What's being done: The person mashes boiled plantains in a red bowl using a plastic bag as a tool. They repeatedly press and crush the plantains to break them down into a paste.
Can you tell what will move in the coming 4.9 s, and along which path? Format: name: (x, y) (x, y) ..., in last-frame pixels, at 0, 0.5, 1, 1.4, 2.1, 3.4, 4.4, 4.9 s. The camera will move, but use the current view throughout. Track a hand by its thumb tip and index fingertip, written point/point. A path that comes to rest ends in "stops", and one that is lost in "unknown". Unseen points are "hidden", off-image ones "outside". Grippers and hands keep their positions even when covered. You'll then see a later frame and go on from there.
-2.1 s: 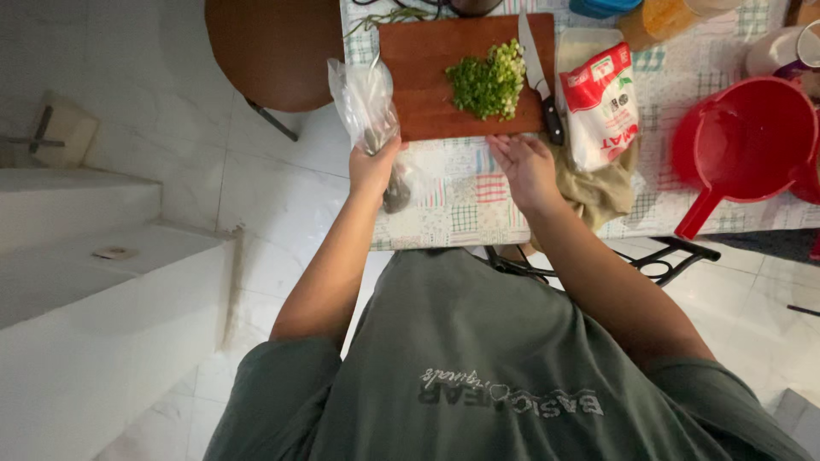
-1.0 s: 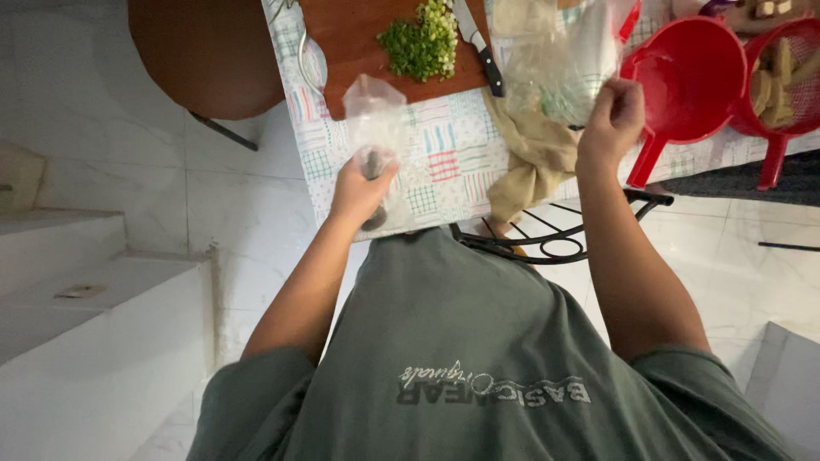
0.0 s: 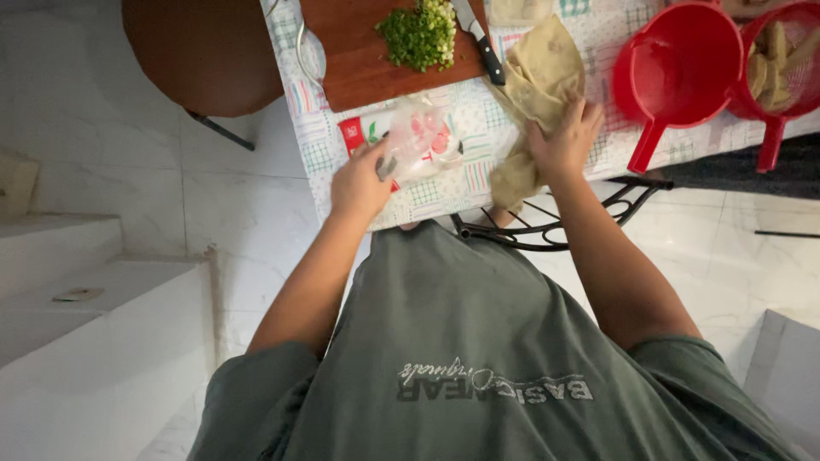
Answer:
stone pestle wrapped in clear plastic bag: (413, 143) (415, 139) (389, 147) (383, 129) (468, 115) (574, 121) stops
yellow cloth: (538, 96) (555, 91) (524, 135) (534, 87) (510, 145) stops
red plastic bowl with handle: (679, 64) (679, 64) (679, 64) (679, 64) (679, 64) (651, 58) (642, 73) (645, 69)
boiled plantain: hidden hidden hidden hidden hidden hidden (765, 34) outside
left hand: (389, 170)/(386, 139) (391, 169)/(377, 147) (379, 189)/(374, 160) (375, 168)/(365, 150) (437, 167)/(427, 139) (553, 140)/(523, 101) (553, 152)/(549, 159) (561, 148)/(556, 154)
right hand: (531, 122)/(567, 90) (507, 124)/(519, 128) (549, 22)/(545, 18) (528, 104)/(574, 69) (499, 168)/(506, 147) (710, 110)/(698, 121) (695, 55)/(725, 39) (753, 36)/(767, 30)

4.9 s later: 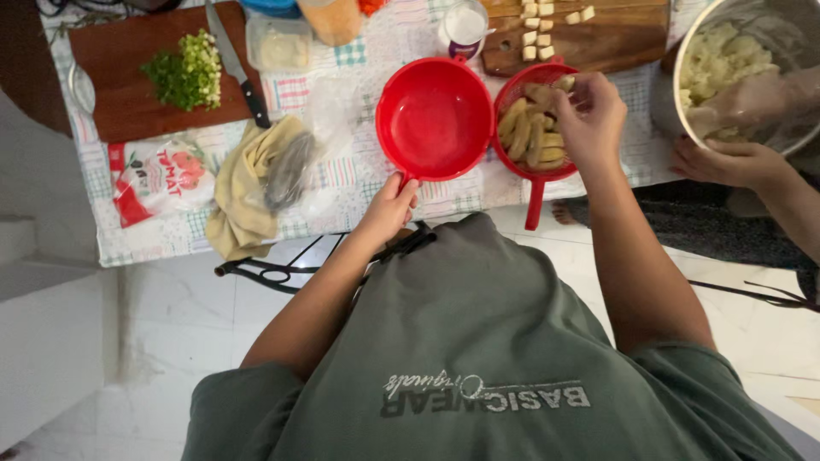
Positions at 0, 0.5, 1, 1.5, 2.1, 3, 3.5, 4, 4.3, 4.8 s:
stone pestle wrapped in clear plastic bag: (293, 168) (293, 168) (293, 168) (293, 168) (293, 168) (293, 168) (313, 177) (339, 213) (443, 218) (597, 229)
red plastic bowl with handle: (434, 119) (435, 116) (437, 116) (438, 118) (441, 119) (481, 111) stops
boiled plantain: (562, 85) (418, 140) stops
boiled plantain: hidden hidden hidden (548, 129) (440, 136) (436, 105) stops
left hand: (416, 182)/(416, 187) (421, 178)/(424, 180) (420, 178)/(422, 185) (421, 181)/(426, 185) (427, 182)/(426, 189) (415, 184)/(406, 169) (357, 188)/(329, 151) (382, 212)/(394, 182) (451, 222)/(471, 172) (464, 139)/(505, 86)
right hand: (557, 92)/(568, 87) (446, 132)/(454, 118) (536, 139)/(550, 131) (540, 138)/(550, 125) (456, 128)/(465, 110) (514, 118)/(528, 105) (369, 168)/(339, 146) (397, 229)/(395, 190) (463, 234)/(467, 198) (569, 243)/(571, 226)

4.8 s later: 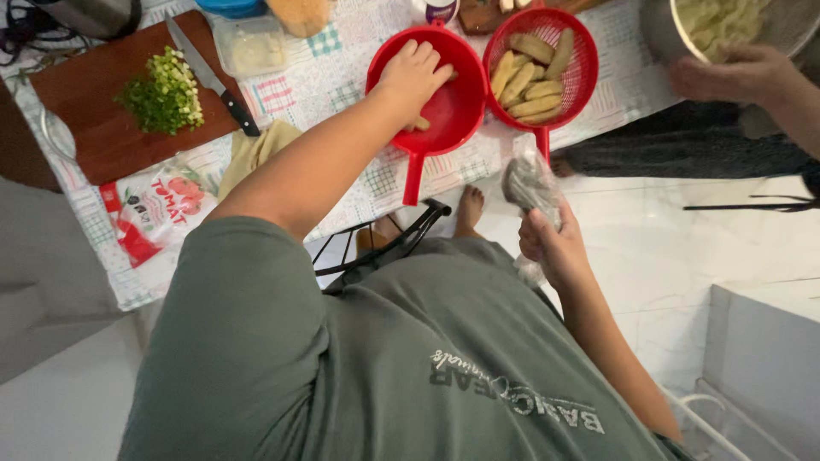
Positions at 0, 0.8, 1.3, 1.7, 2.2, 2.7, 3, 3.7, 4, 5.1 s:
stone pestle wrapped in clear plastic bag: (532, 192) (399, 131) (362, 132) (373, 129) (369, 139) (356, 125) (363, 118) (380, 139) (365, 128) (378, 149)
boiled plantain: (448, 74) (346, 122) stops
left hand: (416, 130)/(444, 69) (420, 158)/(405, 149) (433, 163)/(396, 135) (427, 161)/(367, 123) (425, 157)/(370, 123) (425, 157)/(369, 123) (424, 162)/(369, 122) (413, 165)/(371, 121) (410, 161)/(367, 115) (406, 158)/(373, 102)
right hand: (532, 211)/(533, 194) (443, 138)/(449, 107) (411, 141)/(415, 106) (421, 126)/(425, 103) (412, 133)/(411, 104) (406, 125)/(401, 92) (409, 112)/(411, 84) (427, 136)/(421, 109) (404, 129)/(403, 103) (434, 144)/(425, 115)

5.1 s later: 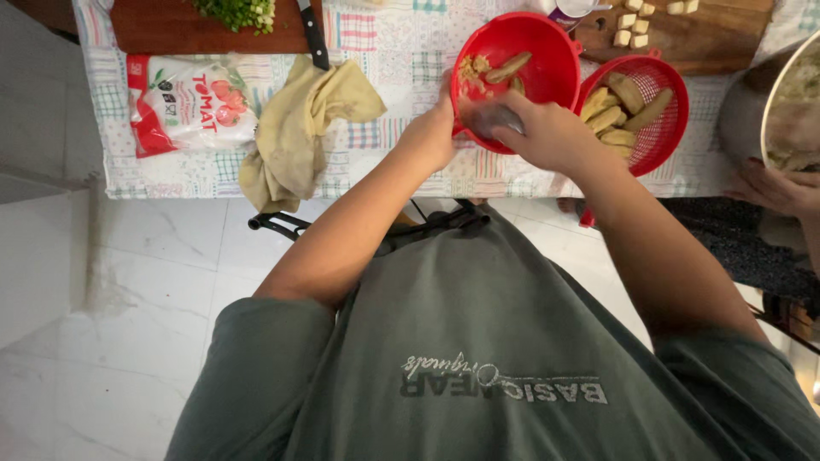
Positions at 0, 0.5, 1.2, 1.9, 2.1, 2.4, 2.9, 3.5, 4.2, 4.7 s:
stone pestle wrapped in clear plastic bag: (492, 119) (522, 102) (544, 98) (492, 117) (489, 114) (480, 102) (487, 102) (467, 94) (487, 100) (486, 79)
left hand: (456, 136)/(450, 63) (455, 133)/(448, 65) (461, 135)/(443, 67) (457, 134)/(440, 72) stops
right hand: (500, 134)/(502, 100) (521, 117)/(531, 89) (537, 114)/(551, 96) (493, 131)/(500, 98) (493, 126)/(501, 98) (482, 116)/(490, 82) (496, 102)/(502, 90) (474, 105)/(485, 71) (490, 109)/(499, 83) (491, 95)/(504, 67)

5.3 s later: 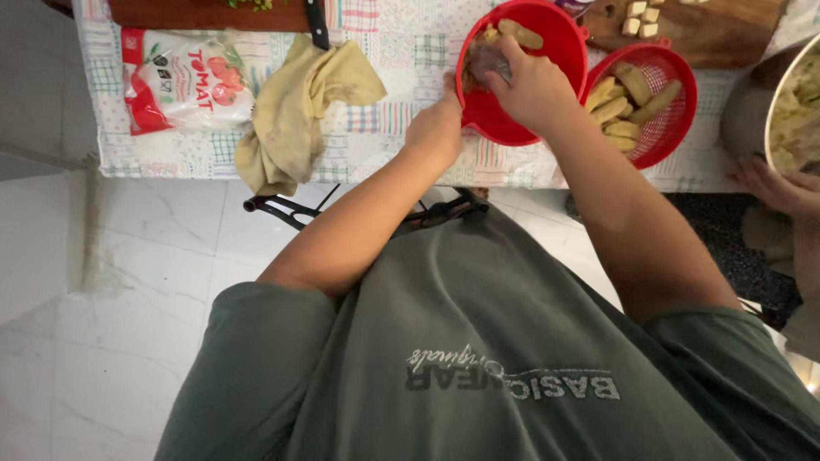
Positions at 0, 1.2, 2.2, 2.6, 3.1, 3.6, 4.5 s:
stone pestle wrapped in clear plastic bag: (489, 65) (515, 57) (528, 53) (514, 34) (516, 63) (522, 68) (525, 50)
red plastic bowl with handle: (523, 73) (525, 71) (522, 75) (524, 66) (527, 76) (531, 93) (534, 75)
left hand: (453, 128)/(445, 71) (491, 136)/(448, 47) (480, 134)/(448, 61) (476, 133)/(444, 71) (472, 137)/(448, 66) (477, 140)/(455, 56) (485, 148)/(457, 56)
right hand: (489, 80)/(503, 51) (516, 73)/(534, 49) (525, 65)/(546, 41) (508, 50)/(528, 13) (514, 74)/(538, 54) (521, 75)/(545, 51) (522, 78)/(544, 44)

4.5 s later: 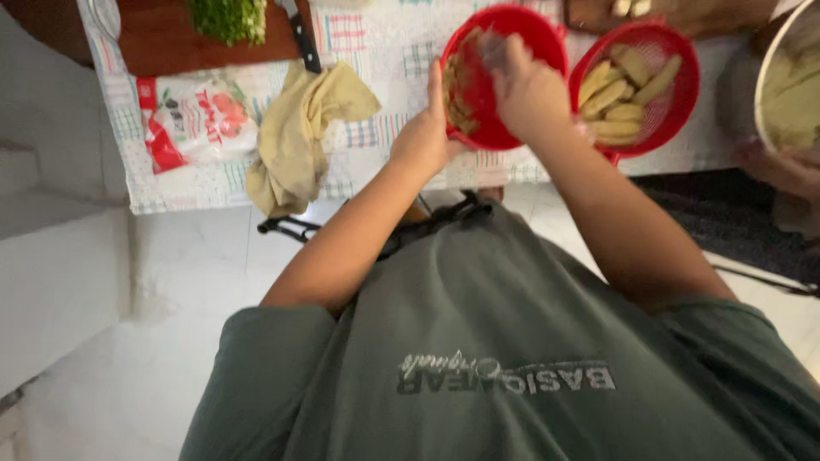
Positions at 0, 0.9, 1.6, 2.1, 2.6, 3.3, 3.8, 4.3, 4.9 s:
stone pestle wrapped in clear plastic bag: (492, 54) (483, 71) (480, 109) (470, 101) (467, 121) (472, 112) (476, 103) (473, 77) (479, 60)
red plastic bowl with handle: (505, 77) (505, 92) (506, 87) (511, 83) (509, 89) (511, 95) (513, 99) (509, 88) (505, 82)
left hand: (469, 153)/(426, 70) (468, 150)/(431, 64) (471, 151)/(432, 59) (470, 148)/(432, 59) (466, 150)/(437, 62) (464, 154)/(444, 61) (459, 152)/(441, 63) (463, 150)/(435, 66) (465, 144)/(429, 66)
right hand: (494, 81)/(510, 46) (486, 75)/(505, 57) (488, 119)/(502, 103) (468, 114)/(491, 89) (471, 136)/(486, 108) (477, 131)/(485, 101) (475, 112)/(489, 87) (472, 94)/(493, 77) (476, 68)/(494, 42)

